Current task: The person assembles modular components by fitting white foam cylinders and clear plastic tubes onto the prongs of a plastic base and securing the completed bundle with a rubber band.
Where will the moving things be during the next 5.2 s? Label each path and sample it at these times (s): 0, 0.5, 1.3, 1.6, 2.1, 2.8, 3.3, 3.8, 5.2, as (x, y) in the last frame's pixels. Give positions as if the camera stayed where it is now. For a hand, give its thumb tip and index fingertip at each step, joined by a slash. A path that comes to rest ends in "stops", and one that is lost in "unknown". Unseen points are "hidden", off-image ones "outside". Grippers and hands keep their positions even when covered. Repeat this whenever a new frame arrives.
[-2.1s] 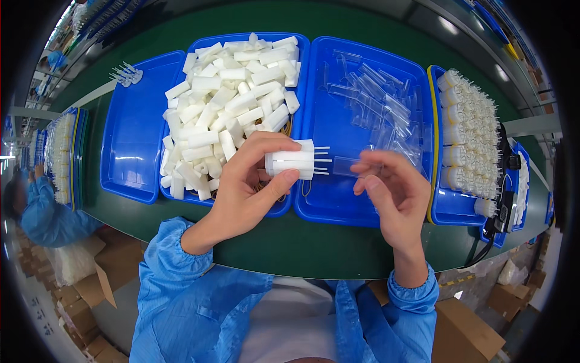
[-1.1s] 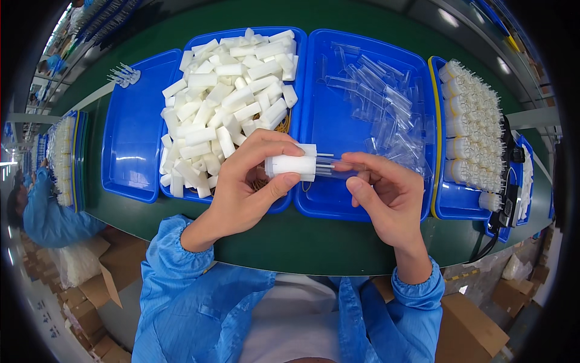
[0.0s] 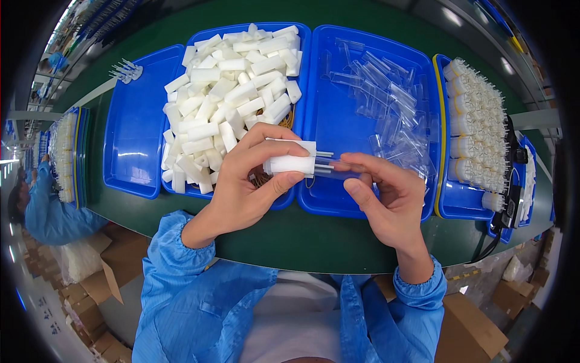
pronged plastic base with white foam cylinders: (293, 161) (295, 160) (307, 164) (320, 177) (303, 160) (304, 152) (297, 156) (301, 162) (302, 163)
clear plastic tube: (333, 169) (334, 171) (341, 174) (326, 178) (307, 160) hidden hidden hidden hidden
clear plastic tube: hidden hidden hidden hidden hidden (368, 160) (358, 155) (343, 170) (344, 170)
left hand: (301, 178)/(306, 156) (302, 179)/(308, 157) (276, 148)/(303, 123) (291, 166)/(321, 154) (286, 150)/(301, 138) (294, 163)/(301, 131) (286, 171)/(301, 140) (303, 181)/(309, 153) (305, 180)/(311, 159)
right hand: (345, 186)/(343, 159) (344, 187)/(341, 159) (348, 193)/(352, 160) (337, 203)/(338, 169) (380, 101)/(385, 88) (373, 171)/(371, 143) (367, 166)/(369, 142) (354, 185)/(358, 157) (348, 182)/(352, 156)

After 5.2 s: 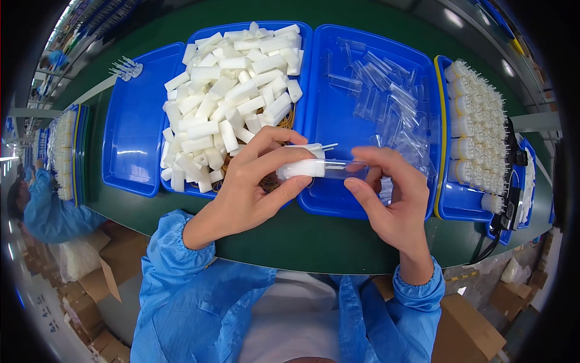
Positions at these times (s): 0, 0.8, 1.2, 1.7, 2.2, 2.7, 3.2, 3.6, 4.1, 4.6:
pronged plastic base with white foam cylinders: (302, 162) (302, 167) (301, 166) (313, 173) (309, 167) (298, 155) (296, 153) (300, 161) (303, 165) (302, 170)
clear plastic tube: (343, 170) (343, 172) (340, 173) (336, 177) (312, 167) hidden hidden hidden hidden hidden
clear plastic tube: (345, 83) (345, 83) (345, 83) (345, 83) (345, 83) (337, 85) (355, 167) (363, 160) (349, 166) (347, 180)
left hand: (305, 180)/(311, 159) (303, 184)/(312, 165) (299, 180)/(311, 156) (287, 160)/(311, 141) (286, 152)/(309, 147) (295, 159)/(307, 133) (294, 162)/(302, 131) (299, 171)/(307, 141) (303, 182)/(315, 150) (304, 189)/(314, 162)
right hand: (348, 182)/(352, 156) (346, 188)/(350, 162) (346, 187)/(349, 163) (344, 197)/(350, 169) (353, 166)/(360, 139) (354, 97)/(356, 84) (367, 170)/(362, 154) (365, 166)/(364, 149) (352, 172)/(352, 155) (347, 187)/(348, 167)

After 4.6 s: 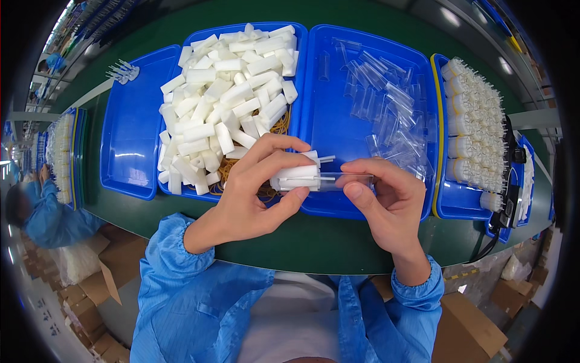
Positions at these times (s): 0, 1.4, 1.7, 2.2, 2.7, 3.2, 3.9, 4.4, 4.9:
pronged plastic base with white foam cylinders: (297, 172) (297, 167) (304, 169) (317, 187) (301, 176) (306, 162) (304, 162) (293, 158) (296, 162)
clear plastic tube: (341, 181) (336, 173) (339, 172) (322, 189) (297, 186) hidden hidden hidden hidden
clear plastic tube: hidden hidden hidden hidden hidden hidden (350, 141) (349, 162) (340, 169)
left hand: (300, 191)/(310, 164) (302, 184)/(312, 162) (284, 169)/(303, 141) (293, 182)/(319, 149) (296, 184)/(311, 149) (303, 186)/(305, 145) (301, 186)/(304, 143) (286, 162)/(299, 145) (298, 176)/(306, 150)
right hand: (343, 188)/(344, 168) (337, 187)/(340, 164) (343, 192)/(350, 162) (332, 207)/(337, 174) (341, 193)/(348, 155) (366, 119)/(362, 102) (362, 161)/(351, 138) (361, 175)/(358, 154) (350, 182)/(347, 159)

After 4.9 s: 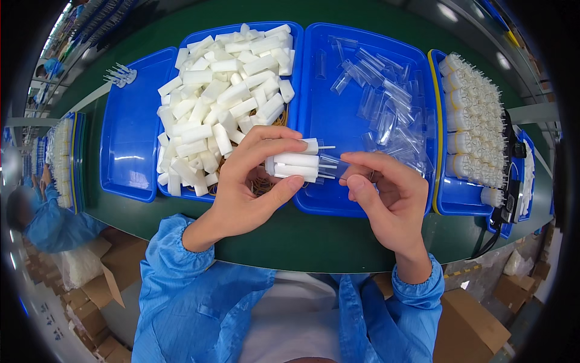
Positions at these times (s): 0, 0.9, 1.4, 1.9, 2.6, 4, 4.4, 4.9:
clear plastic tube: (339, 168) (335, 174) (333, 173) (345, 168) (307, 166) hidden hidden hidden
clear plastic tube: (342, 82) (342, 82) (342, 82) (342, 82) (342, 82) (351, 161) (346, 167) (340, 174)
left hand: (297, 176)/(304, 149) (296, 182)/(303, 158) (295, 184)/(303, 162) (265, 148)/(289, 117) (272, 151)/(298, 144) (287, 166)/(299, 141) (300, 184)/(305, 150) (293, 185)/(302, 159)
right hand: (349, 180)/(346, 158) (343, 184)/(340, 165) (341, 181)/(335, 160) (344, 186)/(350, 155) (346, 164)/(350, 130) (360, 168)/(363, 148) (354, 177)/(354, 156) (349, 181)/(351, 162)

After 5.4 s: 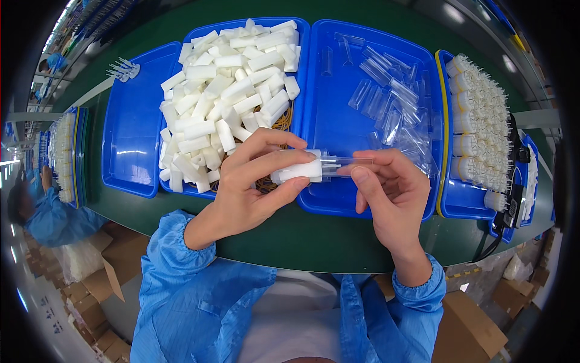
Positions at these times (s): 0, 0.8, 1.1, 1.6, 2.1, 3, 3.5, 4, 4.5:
pronged plastic base with white foam cylinders: (298, 168) (297, 168) (299, 168) (304, 161) (317, 184) (302, 148) (306, 156) (315, 156) (313, 161)
clear plastic tube: (345, 167) (343, 173) (340, 172) (344, 168) (323, 183) hidden hidden hidden hidden
left hand: (297, 182)/(307, 160) (300, 185)/(307, 160) (300, 183)/(310, 159) (271, 150)/(295, 123) (294, 171)/(321, 154) (280, 141)/(290, 135) (281, 145)/(294, 142) (287, 149)/(305, 125) (298, 165)/(311, 130)
right hand: (355, 172)/(354, 156) (348, 182)/(352, 163) (347, 179)/(347, 163) (348, 188)/(351, 161) (339, 202)/(337, 175) (295, 178)/(332, 134) (309, 180)/(332, 133) (317, 184)/(339, 131) (311, 191)/(324, 138)

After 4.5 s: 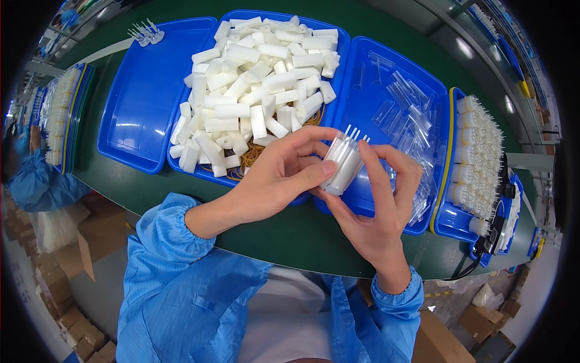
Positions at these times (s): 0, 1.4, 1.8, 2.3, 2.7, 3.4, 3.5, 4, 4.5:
pronged plastic base with white foam cylinders: (342, 164) (343, 174) (345, 173) (337, 166) (305, 127) (266, 92) (264, 90) (271, 96) (308, 142)
tan rubber band: hidden hidden hidden hidden hidden hidden hidden (288, 163) (399, 167)
left hand: (330, 165)/(341, 136) (331, 166)/(344, 143) (335, 170)/(344, 144) (332, 165)/(344, 140) (291, 118)/(312, 94) (256, 80)/(279, 61) (254, 78)/(276, 59) (256, 82)/(281, 66) (308, 130)/(325, 118)
right hand: (330, 192)/(361, 145) (331, 193)/(361, 148) (328, 194)/(364, 149) (344, 184)/(373, 149) (366, 171)/(369, 160) (283, 166)/(279, 159) (273, 163)/(269, 155) (302, 169)/(302, 165) (407, 176)/(413, 176)

